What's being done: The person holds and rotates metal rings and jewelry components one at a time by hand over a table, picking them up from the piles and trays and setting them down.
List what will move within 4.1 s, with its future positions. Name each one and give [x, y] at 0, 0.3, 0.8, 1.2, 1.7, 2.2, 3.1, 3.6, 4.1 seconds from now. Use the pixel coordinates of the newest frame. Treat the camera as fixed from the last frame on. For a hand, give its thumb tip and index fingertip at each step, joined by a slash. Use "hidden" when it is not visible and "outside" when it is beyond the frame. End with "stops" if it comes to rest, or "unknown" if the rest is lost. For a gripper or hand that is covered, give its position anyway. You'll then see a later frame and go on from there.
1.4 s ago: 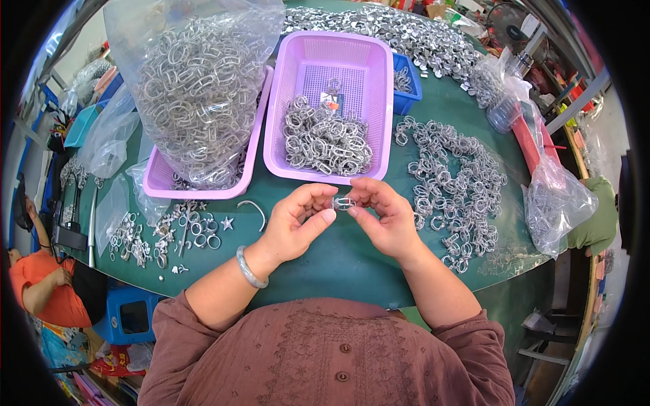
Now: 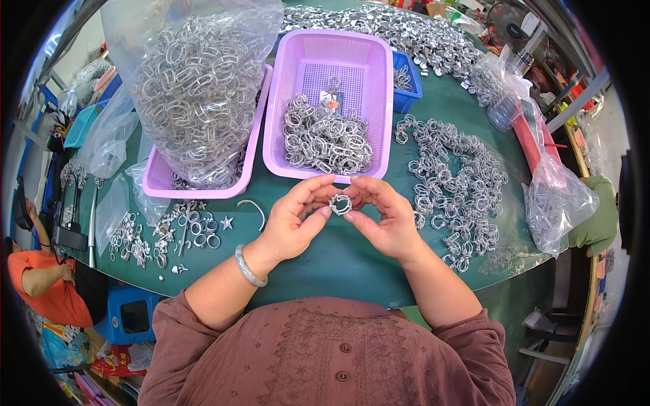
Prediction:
silver openwork ring: [340, 204] [339, 204] [335, 204] [335, 200] [327, 184] hidden hidden hidden hidden
silver openwork ring: hidden hidden hidden hidden hidden hidden hidden [459, 186] [349, 197]
left hand: [327, 212]/[332, 176] [326, 206]/[333, 179] [325, 203]/[337, 181] [324, 200]/[336, 179] [321, 181]/[327, 162] [319, 104]/[315, 90] [340, 213]/[347, 202] [338, 217]/[344, 208] [340, 217]/[341, 180]
right hand: [348, 215]/[352, 180] [348, 215]/[352, 180] [349, 216]/[352, 182] [357, 208]/[361, 177] outside outside [436, 193]/[438, 186] [458, 188]/[455, 187] [364, 192]/[358, 190]

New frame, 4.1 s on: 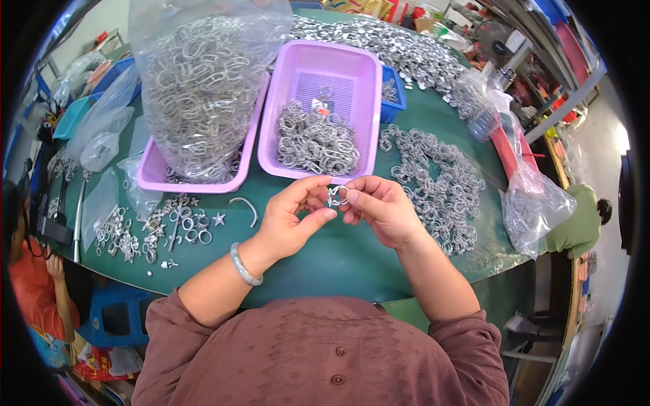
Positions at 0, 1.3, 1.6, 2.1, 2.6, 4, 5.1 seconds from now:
left hand: [328, 214]/[330, 180] [315, 198]/[325, 179] [315, 196]/[326, 179] [314, 195]/[325, 178] [313, 195]/[326, 178] [317, 198]/[323, 183] [323, 208]/[326, 191]
right hand: [351, 191]/[345, 190] [341, 195]/[333, 197] [341, 196]/[333, 199] [339, 197]/[331, 200] [338, 199]/[330, 199] [342, 190]/[328, 196] [346, 187]/[330, 194]

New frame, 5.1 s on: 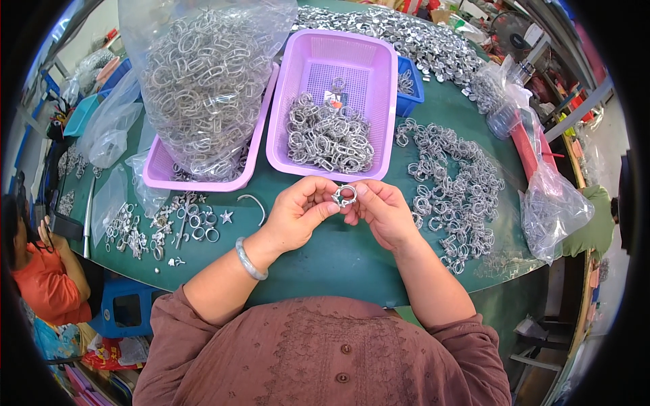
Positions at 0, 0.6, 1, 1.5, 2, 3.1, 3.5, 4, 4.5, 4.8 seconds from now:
silver openwork ring: [345, 196] [345, 195] [343, 194] [344, 195] [344, 194] [342, 196] [341, 195] [337, 191] [332, 186] [332, 186]
left hand: [336, 207]/[339, 189] [333, 208]/[335, 187] [327, 197]/[334, 185] [329, 196]/[329, 176] [335, 207]/[331, 164] [334, 209]/[337, 183] [332, 208]/[337, 181] [330, 202]/[339, 178] [321, 193]/[338, 180] [318, 193]/[337, 180]
right hand: [360, 185]/[344, 192] [360, 187]/[347, 187] [359, 190]/[346, 185] [356, 195]/[346, 184] [353, 205]/[350, 168] [350, 206]/[349, 172] [350, 206]/[350, 171] [357, 204]/[355, 170] stops

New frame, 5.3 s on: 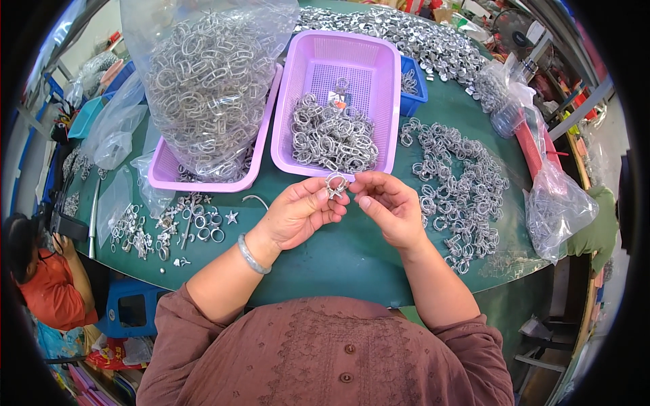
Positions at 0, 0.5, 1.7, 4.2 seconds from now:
silver openwork ring: [337, 185] [347, 193] [349, 200] [344, 204]
left hand: [323, 191]/[341, 182] [333, 197]/[347, 195] [339, 203]/[347, 202] [330, 187]/[341, 209]

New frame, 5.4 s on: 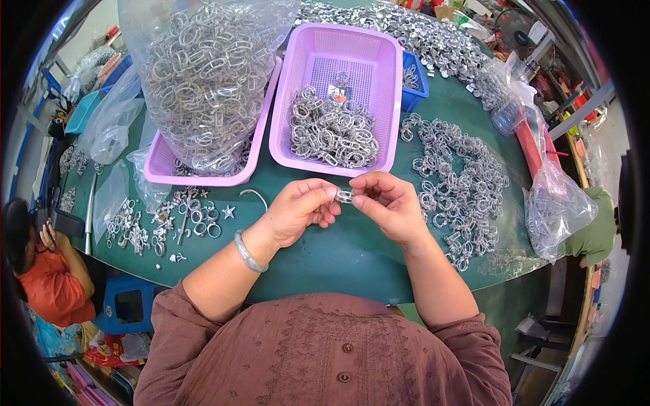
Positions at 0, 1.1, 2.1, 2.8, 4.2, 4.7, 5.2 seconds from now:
silver openwork ring: [344, 197] [326, 119] hidden hidden hidden hidden hidden
left hand: [329, 188]/[340, 194] [322, 130]/[322, 105] [339, 212]/[346, 197] [334, 206]/[333, 172] [326, 196]/[333, 176] [326, 195]/[333, 176] [328, 196]/[327, 182]
right hand: [355, 201]/[353, 186] [433, 165]/[429, 151] [478, 199]/[476, 194] [346, 185]/[347, 179] [342, 198]/[346, 189] [342, 198]/[340, 180] [344, 196]/[341, 181]

